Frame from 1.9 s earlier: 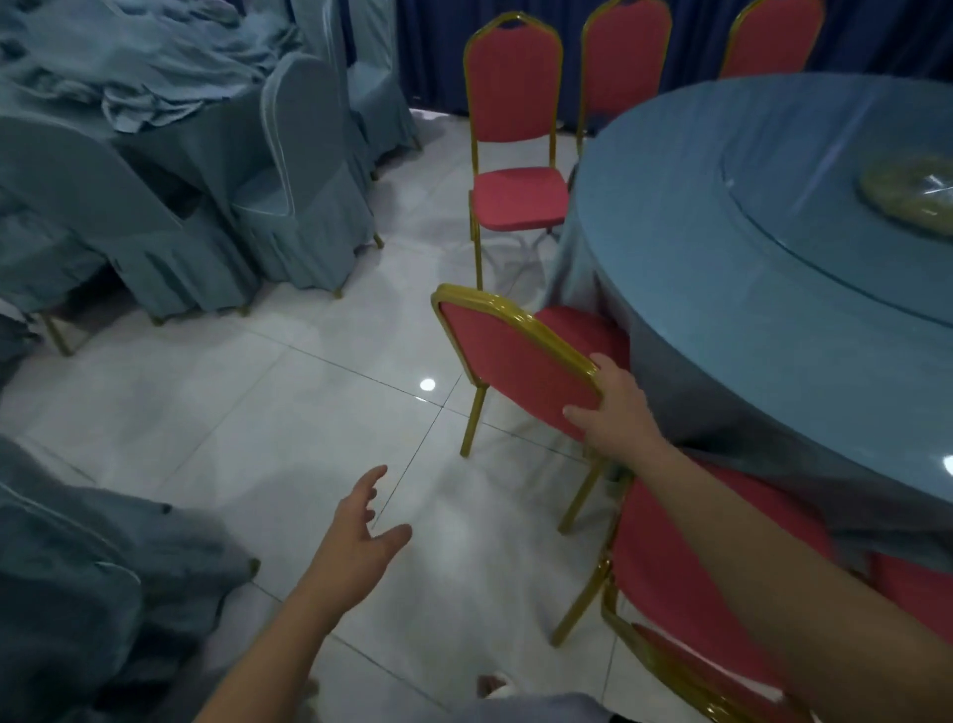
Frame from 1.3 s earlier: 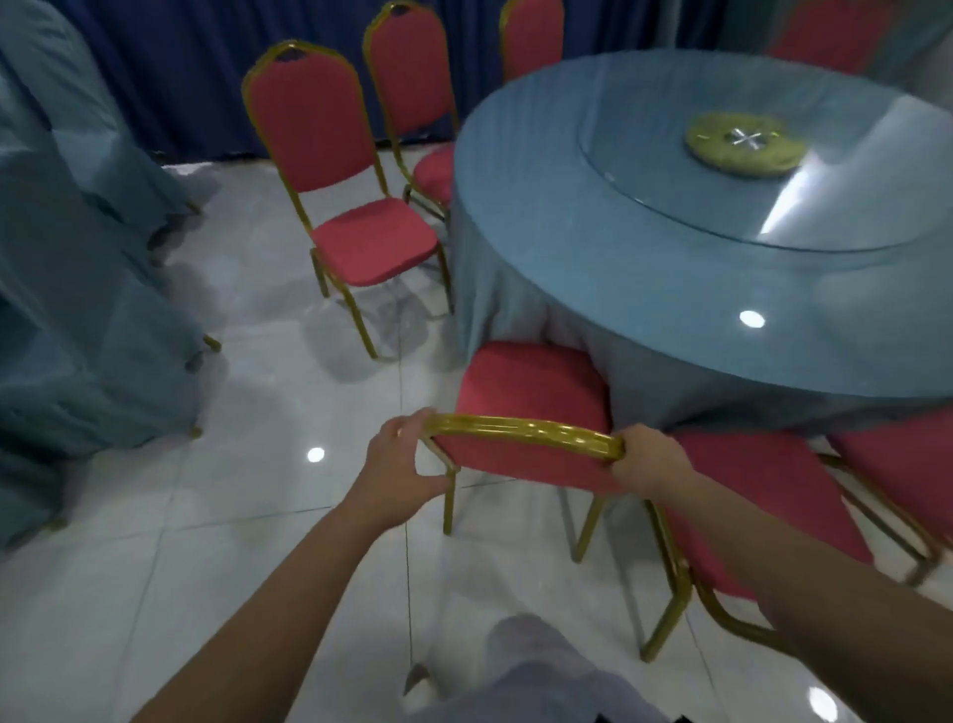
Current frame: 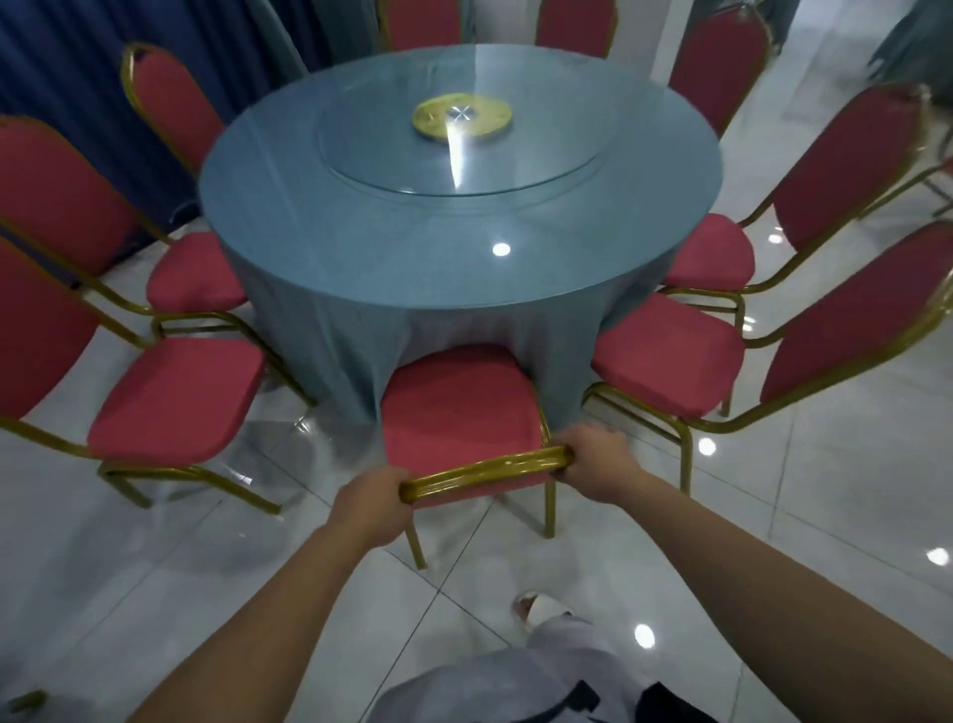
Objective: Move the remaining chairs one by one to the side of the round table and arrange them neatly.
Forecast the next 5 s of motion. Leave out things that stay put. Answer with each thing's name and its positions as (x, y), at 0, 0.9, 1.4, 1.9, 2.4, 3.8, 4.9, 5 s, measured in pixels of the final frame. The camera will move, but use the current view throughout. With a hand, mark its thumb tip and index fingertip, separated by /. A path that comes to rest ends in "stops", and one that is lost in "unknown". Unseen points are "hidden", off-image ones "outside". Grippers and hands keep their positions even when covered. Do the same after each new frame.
red chair with gold frame: (465, 432) (486, 478) (494, 448) (471, 446) stops
red chair with gold frame: (127, 388) (127, 388) (127, 388) (127, 388) (127, 388) (128, 377) (225, 423) (226, 428)
left hand: (404, 502)/(418, 501) (404, 548)/(412, 556) (422, 502)/(426, 511) (306, 525)/(297, 478) (46, 528)/(34, 498) outside outside outside
right hand: (551, 467)/(550, 462) (569, 547)/(570, 542) (575, 516)/(572, 497) (365, 438)/(364, 430) (134, 440)/(148, 422) outside outside/(35, 423) outside/(35, 426)

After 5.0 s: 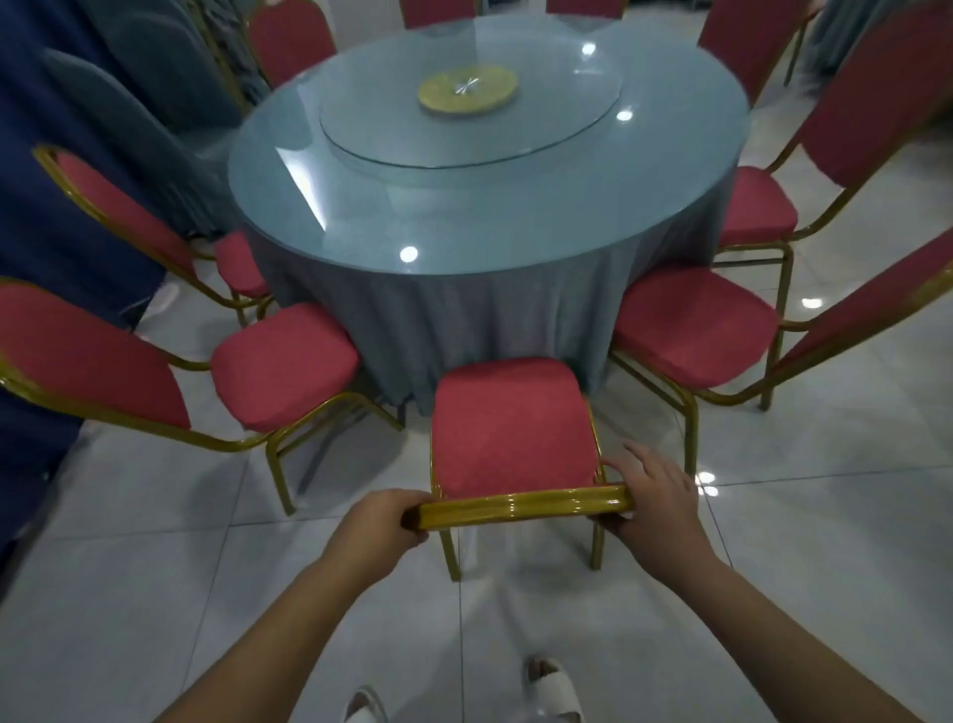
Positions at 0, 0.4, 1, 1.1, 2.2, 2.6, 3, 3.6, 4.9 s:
red chair with gold frame: (515, 455) (514, 411) (528, 395) (424, 386) stops
red chair with gold frame: (231, 373) (231, 373) (231, 373) (231, 373) (211, 355) (215, 351) (198, 374) (244, 358) (230, 305)
red chair with gold frame: (186, 250) (186, 250) (186, 250) (186, 250) (186, 250) (186, 250) (186, 250) (186, 250) (179, 220)
left hand: (426, 533)/(445, 508) (430, 467)/(444, 448) (297, 463)/(282, 429) (216, 468)/(206, 431) outside outside/(18, 269) outside (51, 318)/(54, 320) (29, 169)/(44, 137)
right hand: (585, 519)/(602, 459) (585, 434)/(597, 416) (352, 432)/(367, 394) (282, 438)/(297, 415) outside outside outside (62, 363)/(82, 350) (55, 193)/(77, 185)

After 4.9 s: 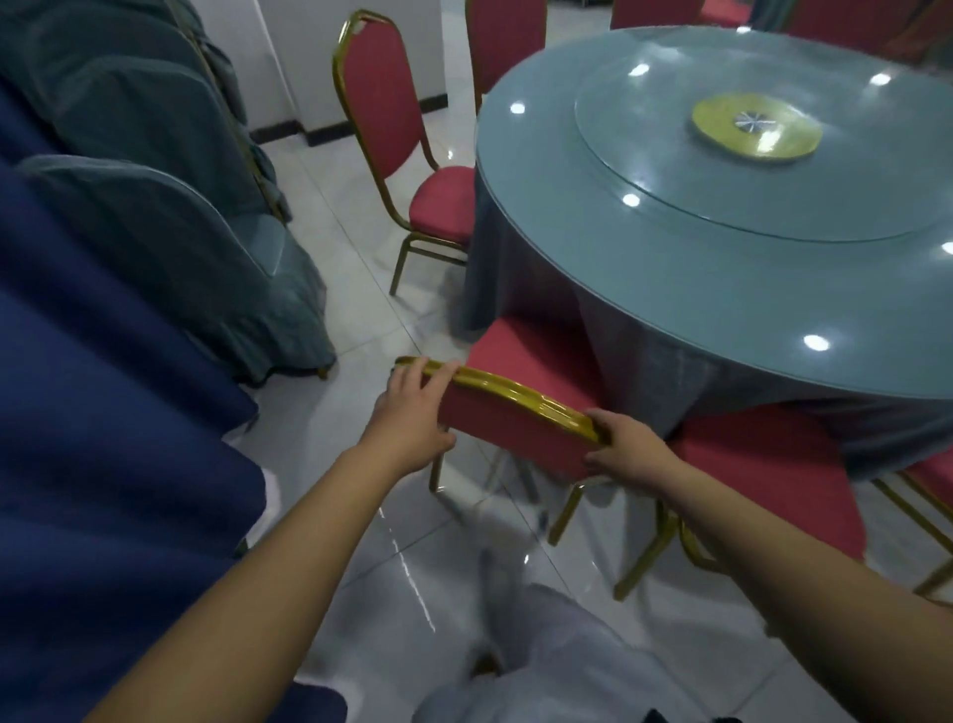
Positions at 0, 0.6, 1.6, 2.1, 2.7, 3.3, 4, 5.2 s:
red chair with gold frame: (524, 400) (488, 347) (411, 318) (429, 293) (408, 289) (370, 259) (422, 347) hidden
left hand: (454, 434)/(455, 358) (382, 309)/(407, 313) (321, 264)/(336, 275) (353, 235)/(374, 251) (336, 255)/(362, 254) (340, 278)/(383, 260) (526, 587)/(602, 571) outside
right hand: (587, 465)/(574, 428) (476, 373)/(458, 345) (376, 354)/(374, 346) (421, 332)/(412, 320) (402, 339)/(407, 325) (363, 326)/(390, 311) (591, 637)/(640, 636) outside

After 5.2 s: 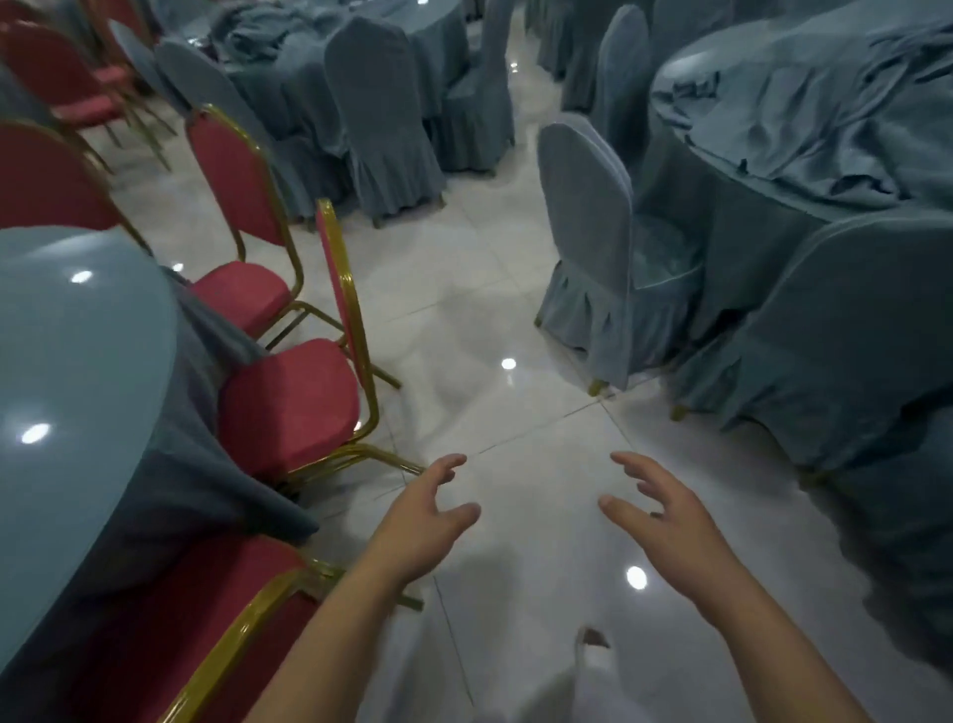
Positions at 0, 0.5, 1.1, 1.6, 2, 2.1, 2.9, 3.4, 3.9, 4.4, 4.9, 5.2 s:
left hand: (477, 500)/(467, 451) (442, 288)/(426, 263) (391, 147)/(383, 141) (302, 96)/(294, 93) (238, 64)/(227, 64) (223, 59)/(211, 57) (85, 98)/(62, 97) outside outside outside outside outside
right hand: (602, 500)/(610, 457) (491, 236)/(488, 218) (419, 134)/(415, 122) (316, 80)/(311, 79) (261, 47)/(254, 40) (253, 41)/(245, 31) (82, 64)/(66, 61) (7, 52)/outside outside outside outside outside

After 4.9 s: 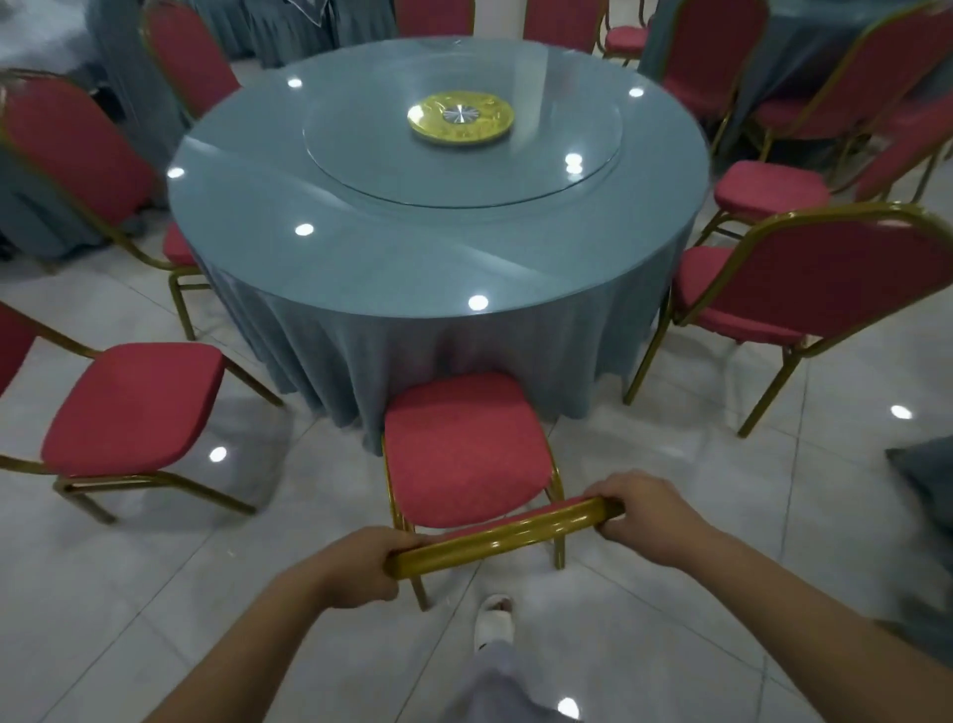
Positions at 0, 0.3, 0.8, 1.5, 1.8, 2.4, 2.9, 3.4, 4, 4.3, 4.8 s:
red chair with gold frame: (476, 477) (472, 506) (466, 462) (455, 436) (425, 443) stops
red chair with gold frame: (97, 405) (97, 405) (97, 405) (97, 405) (97, 405) (97, 405) (97, 405) (88, 389) (124, 415) (182, 436) (222, 403)
left hand: (387, 587)/(440, 539) (374, 632)/(400, 605) (369, 533)/(376, 536) (340, 525)/(331, 450) (75, 616)/(81, 552) outside outside outside outside outside outside
right hand: (596, 524)/(576, 508) (570, 607)/(566, 590) (552, 512)/(543, 509) (431, 484)/(444, 439) (178, 557)/(188, 516) outside outside outside outside outside outside

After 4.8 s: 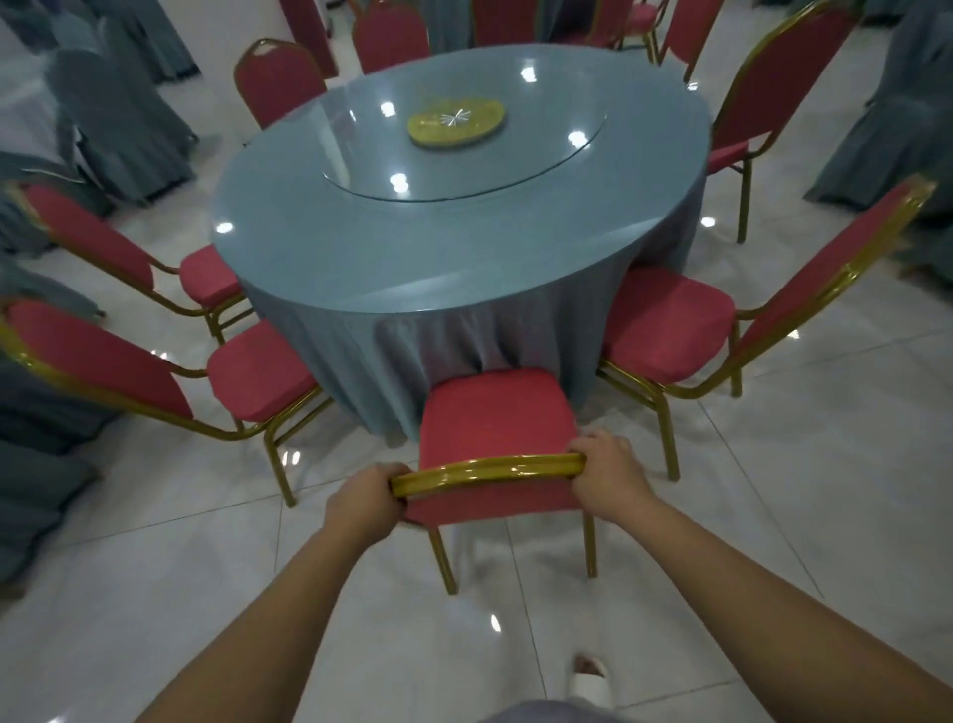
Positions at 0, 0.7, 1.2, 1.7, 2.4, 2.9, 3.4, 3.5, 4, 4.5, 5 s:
red chair with gold frame: (496, 455) (489, 424) (484, 409) (486, 399) (449, 406) stops
red chair with gold frame: (216, 373) (216, 373) (216, 373) (216, 373) (216, 373) (173, 354) (192, 352) (199, 351) (166, 380) (125, 457) (166, 430)
left hand: (407, 498)/(420, 494) (430, 453)/(428, 448) (412, 431)/(420, 428) (415, 443)/(407, 373) (38, 525)/(9, 477) outside (9, 332)/(8, 286) (18, 326)/(37, 295) outside outside outside
right hand: (577, 476)/(556, 470) (572, 422)/(557, 411) (557, 395)/(544, 387) (496, 405)/(520, 353) (98, 448)/(128, 395) outside/(33, 326) (28, 353)/(35, 340) (28, 353)/(26, 350) outside outside outside/(17, 439)

